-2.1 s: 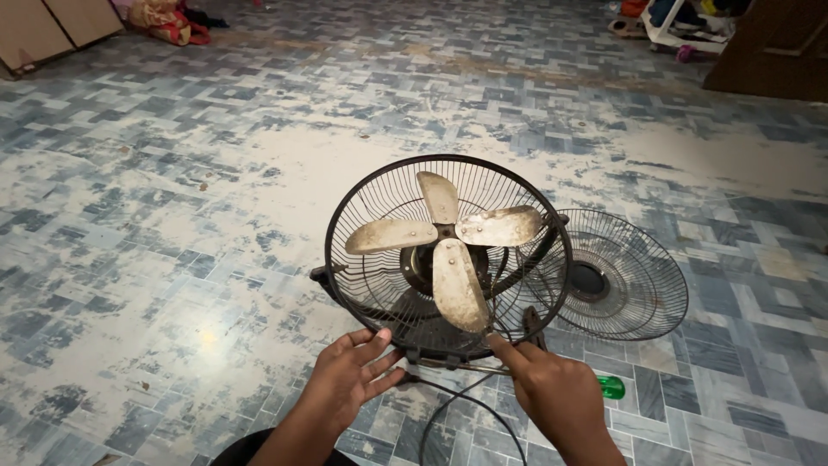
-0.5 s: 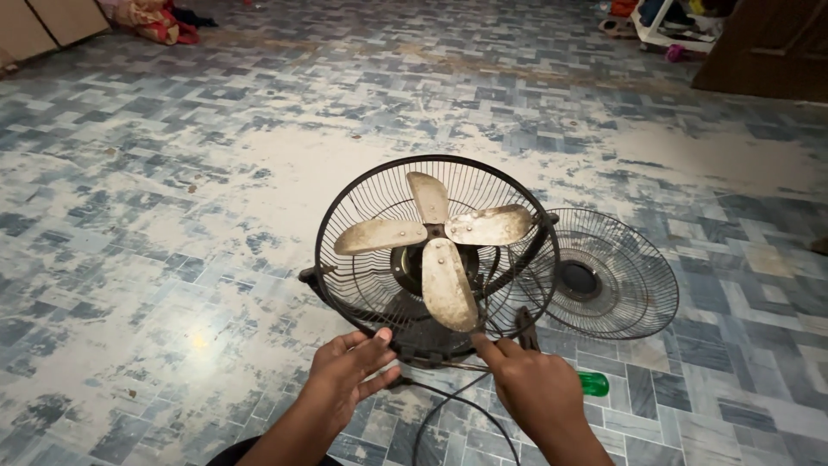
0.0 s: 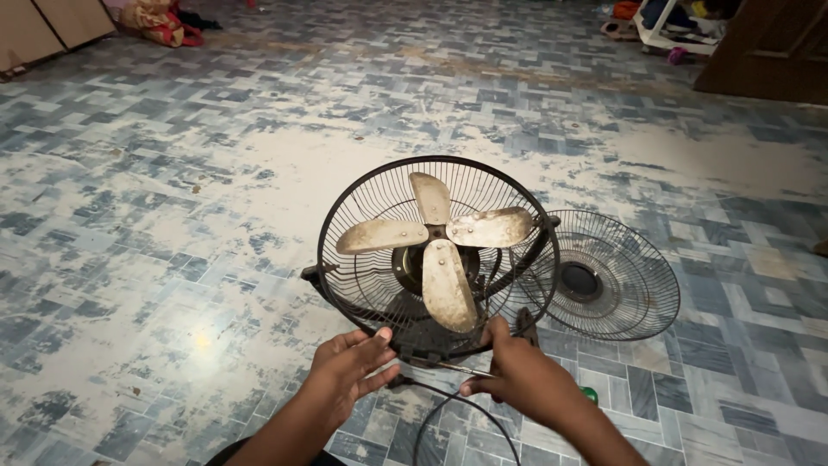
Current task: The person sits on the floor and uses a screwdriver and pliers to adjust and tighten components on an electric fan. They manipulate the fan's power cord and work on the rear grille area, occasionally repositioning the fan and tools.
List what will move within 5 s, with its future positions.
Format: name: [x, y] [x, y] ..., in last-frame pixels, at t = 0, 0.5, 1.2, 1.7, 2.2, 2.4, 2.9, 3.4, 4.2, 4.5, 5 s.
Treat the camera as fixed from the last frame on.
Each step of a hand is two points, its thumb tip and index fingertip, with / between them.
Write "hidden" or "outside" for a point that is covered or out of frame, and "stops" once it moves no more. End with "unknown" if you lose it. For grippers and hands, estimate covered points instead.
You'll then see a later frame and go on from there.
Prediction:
left hand: [382, 333]/[370, 340] [386, 333]/[362, 339] [353, 311]/[355, 340] [344, 315]/[338, 333] [344, 311]/[337, 329] [339, 309]/[340, 326] [350, 317]/[351, 325] [348, 318]/[340, 335] [350, 314]/[347, 343] [351, 322]/[345, 348] [332, 296]/[304, 300]
right hand: [464, 391]/[488, 346] [492, 397]/[486, 344] [477, 380]/[495, 370] [475, 380]/[493, 373] [473, 377]/[489, 372] [467, 382]/[491, 369] [479, 383]/[479, 336] [484, 383]/[478, 342] [481, 377]/[477, 345] [478, 374]/[477, 346] [477, 370]/[475, 339]

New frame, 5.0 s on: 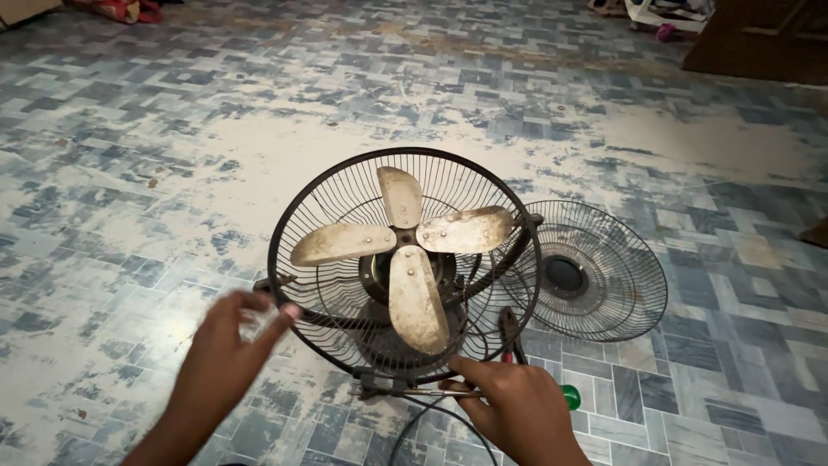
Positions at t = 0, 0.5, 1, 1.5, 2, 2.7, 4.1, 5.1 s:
left hand: [291, 313]/[262, 317] [274, 284]/[273, 252] [282, 288]/[271, 252] [281, 287]/[276, 251] [313, 361]/[306, 292] [311, 349]/[313, 342] [332, 361]/[325, 345] [325, 371]/[320, 360]
right hand: [453, 392]/[452, 356] [449, 388]/[450, 360] [452, 387]/[448, 362] [448, 389]/[450, 366] [446, 388]/[452, 364] [444, 397]/[461, 386] [456, 412]/[474, 415] [435, 408]/[451, 407]

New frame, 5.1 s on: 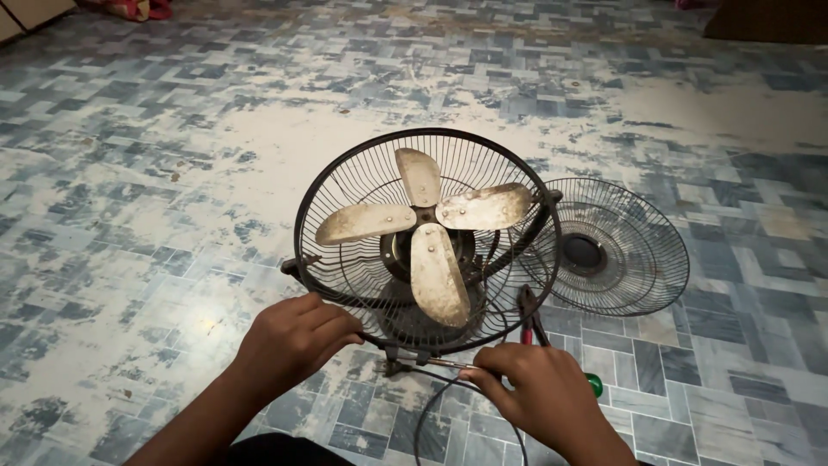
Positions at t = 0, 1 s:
right hand: [465, 375]/[480, 375] [458, 373]/[468, 336]

